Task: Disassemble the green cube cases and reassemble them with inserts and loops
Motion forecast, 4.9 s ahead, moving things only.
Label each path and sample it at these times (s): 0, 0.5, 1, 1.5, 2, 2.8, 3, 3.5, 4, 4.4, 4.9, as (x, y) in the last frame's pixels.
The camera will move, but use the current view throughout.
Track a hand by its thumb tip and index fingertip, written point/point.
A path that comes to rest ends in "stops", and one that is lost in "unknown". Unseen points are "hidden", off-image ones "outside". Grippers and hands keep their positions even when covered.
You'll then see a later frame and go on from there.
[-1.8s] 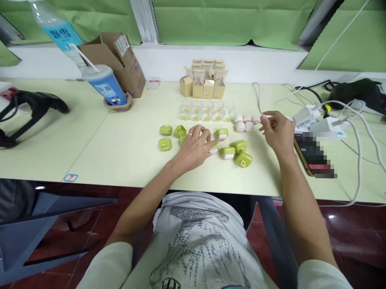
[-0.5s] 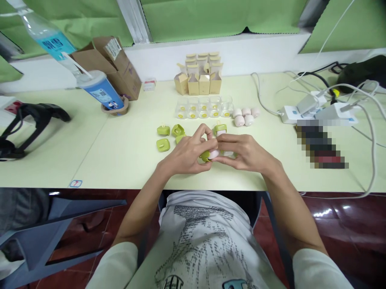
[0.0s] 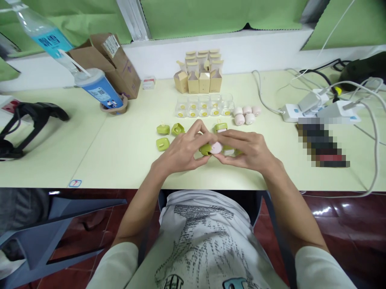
green cube case: (221, 127) (221, 127) (221, 127) (221, 127) (221, 127) (218, 123) (207, 132) (206, 135) (208, 132) (202, 130) (202, 129)
pale pink round insert: (216, 148) (273, 115) (259, 117) (259, 117) (258, 117) (256, 118) stops
pale pink round insert: (221, 132) (221, 132) (221, 132) (221, 132) (221, 132) (223, 125) (215, 131) (214, 134) (219, 128) (250, 124) (242, 128)
left hand: (206, 152)/(212, 143) (203, 147)/(215, 135) (204, 149)/(214, 141) (206, 150)/(213, 143) (206, 150)/(212, 142) (210, 136)/(213, 117) (213, 140)/(216, 121) (208, 134)/(215, 121) (214, 141)/(216, 119) (199, 137)/(202, 123) (194, 134)/(203, 122)
right hand: (213, 152)/(208, 145) (267, 121)/(270, 115) (251, 119)/(260, 118) (253, 119)/(259, 116) (253, 121)/(258, 114) (216, 130)/(212, 114) (216, 134)/(209, 116) (211, 139)/(205, 123) (213, 133)/(215, 120) (247, 128)/(247, 121) (236, 130)/(244, 126)

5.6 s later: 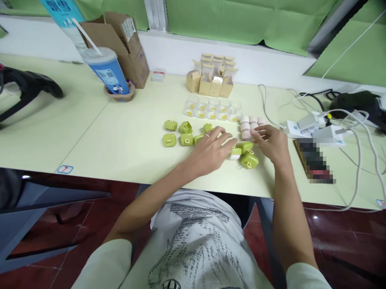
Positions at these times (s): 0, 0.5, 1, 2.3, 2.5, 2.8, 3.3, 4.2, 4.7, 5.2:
green cube case: (235, 152) (235, 162) (228, 141) (225, 136) (223, 148) (223, 152) (223, 154) (224, 154) (228, 154) (228, 154)
green cube case: (245, 147) (245, 147) (245, 147) (245, 147) (245, 147) (245, 147) (245, 147) (245, 146) (241, 134) (240, 132)
pale pink round insert: (235, 157) (235, 148) (235, 136) (265, 123) (266, 132) (257, 136) (256, 137) hidden hidden (258, 135)
left hand: (225, 148)/(234, 141) (228, 164)/(234, 159) (224, 144)/(246, 126) (227, 145)/(230, 128) (222, 153)/(226, 143) (221, 157)/(225, 147) (221, 158)/(225, 149) (224, 162)/(230, 145) (226, 141)/(236, 130) (227, 142)/(233, 133)
right hand: (250, 131)/(253, 131) (265, 122)/(264, 129) (230, 142)/(226, 129) (260, 125)/(264, 111) (261, 133)/(262, 127) (255, 140)/(256, 132) (255, 141)/(254, 133) (240, 146)/(243, 141) (234, 135)/(233, 130) (234, 134)/(223, 128)

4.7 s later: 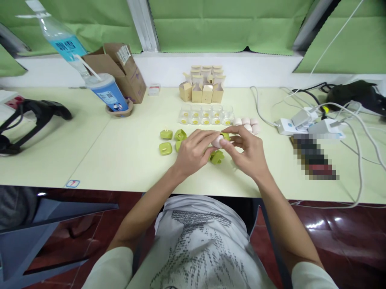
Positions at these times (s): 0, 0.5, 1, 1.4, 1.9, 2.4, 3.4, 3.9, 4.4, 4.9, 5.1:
green cube case: (242, 162) (242, 162) (242, 162) (242, 162) (242, 162) (242, 162) (242, 162) (245, 153) (212, 139) (204, 139) (199, 142)
pale pink round insert: (218, 140) (216, 140) (212, 134) (209, 130) (217, 139) (271, 130) (258, 136) stops
left hand: (216, 144)/(223, 134) (216, 145)/(222, 137) (215, 139)/(216, 130) (214, 135)/(208, 125) (224, 144)/(215, 134) (209, 129)/(202, 125) (213, 138)/(209, 131) (219, 143)/(218, 141) (218, 146)/(217, 133) (215, 139)/(216, 132) (208, 140)/(213, 133)
right hand: (219, 138)/(221, 134) (221, 138)/(213, 132) (216, 140)/(212, 129) (223, 137)/(222, 132) (215, 147)/(213, 133) (265, 132)/(273, 126) (259, 135)/(261, 132) (239, 158)/(236, 149) (217, 144)/(213, 124) (216, 142)/(213, 131) (217, 143)/(208, 132)

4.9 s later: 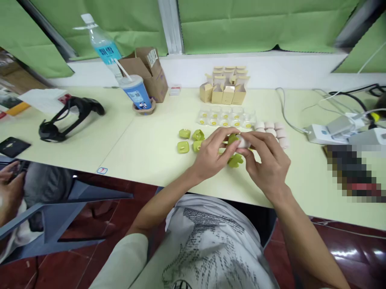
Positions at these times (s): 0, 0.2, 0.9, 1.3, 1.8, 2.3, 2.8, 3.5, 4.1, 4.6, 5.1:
green cube case: (233, 140) (225, 143) (238, 140) (238, 141) (237, 143) (236, 143) (243, 133) (237, 142) (242, 143) (237, 140) (232, 132)
pale pink round insert: (242, 142) (234, 144) (291, 128) (293, 155) (283, 153) (282, 152) (284, 152) (287, 152) stops
left hand: (237, 142)/(239, 135) (228, 143)/(234, 136) (242, 149)/(238, 134) (241, 150)/(238, 137) (240, 151)/(239, 139) (238, 150)/(238, 138) (235, 143)/(234, 120) (237, 154)/(237, 146) (241, 152)/(242, 150) (233, 140)/(234, 128) (227, 136)/(224, 134)
right hand: (238, 145)/(236, 133) (238, 146)/(231, 134) (295, 129)/(291, 115) (289, 154)/(293, 153) (279, 151)/(286, 154) (279, 151)/(287, 154) (241, 144)/(243, 140) (238, 146)/(241, 143) (235, 147)/(238, 133) (248, 129)/(238, 136) (245, 136)/(240, 134)

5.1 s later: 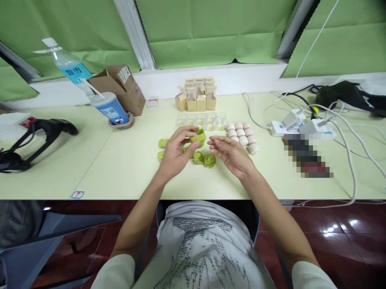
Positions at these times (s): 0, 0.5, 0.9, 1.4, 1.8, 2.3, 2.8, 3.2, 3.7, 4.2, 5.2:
green cube case: hidden (197, 142) (197, 142) (205, 132) (210, 147) (212, 150) (212, 150) (212, 153) (198, 142) (202, 144) (192, 136)
green cube case: (198, 138) (174, 132) (177, 137) (180, 137) stops
small yellow loop: hidden hidden hidden hidden hidden hidden hidden (218, 150) (239, 150) (240, 162) (240, 162)
left hand: (197, 142)/(196, 140) (174, 137)/(176, 137) (172, 141)/(179, 139) (175, 134)/(179, 136) (214, 156)/(220, 138) (210, 156)/(219, 140) (212, 160)/(219, 139) (213, 160)/(220, 143) (203, 149)/(204, 129) (208, 153)/(205, 137) (176, 133)/(175, 128)
right hand: (214, 139)/(212, 138) (242, 161)/(235, 159) (205, 136)/(197, 132) (203, 136)/(199, 129) (212, 147)/(212, 142) (213, 150)/(215, 154) (210, 152)/(214, 153) (213, 153)/(214, 155) (241, 154)/(242, 153) (228, 144)/(230, 147) (200, 136)/(194, 138)

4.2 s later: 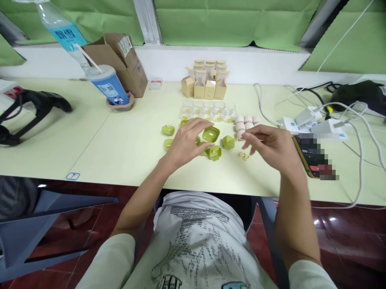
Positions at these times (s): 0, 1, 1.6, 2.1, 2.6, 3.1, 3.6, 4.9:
green cube case: (210, 134) (198, 124) stops
green cube case: (228, 142) (228, 142) (228, 142) (228, 142) (228, 142) (228, 142) (229, 142) (222, 109)
left hand: (215, 144)/(215, 126) (181, 120)/(180, 114) (179, 113)/(179, 108) (184, 107)/(183, 99) (185, 110)/(185, 104) (184, 108)/(183, 103) (184, 121)/(186, 120) (198, 122)/(203, 110)
right hand: (240, 136)/(240, 140) (206, 125)/(200, 127) (227, 93)/(238, 94) (231, 94)/(232, 99) (230, 107)/(227, 98) (233, 106)/(226, 100) (219, 145)/(223, 132) (219, 115)/(216, 112)

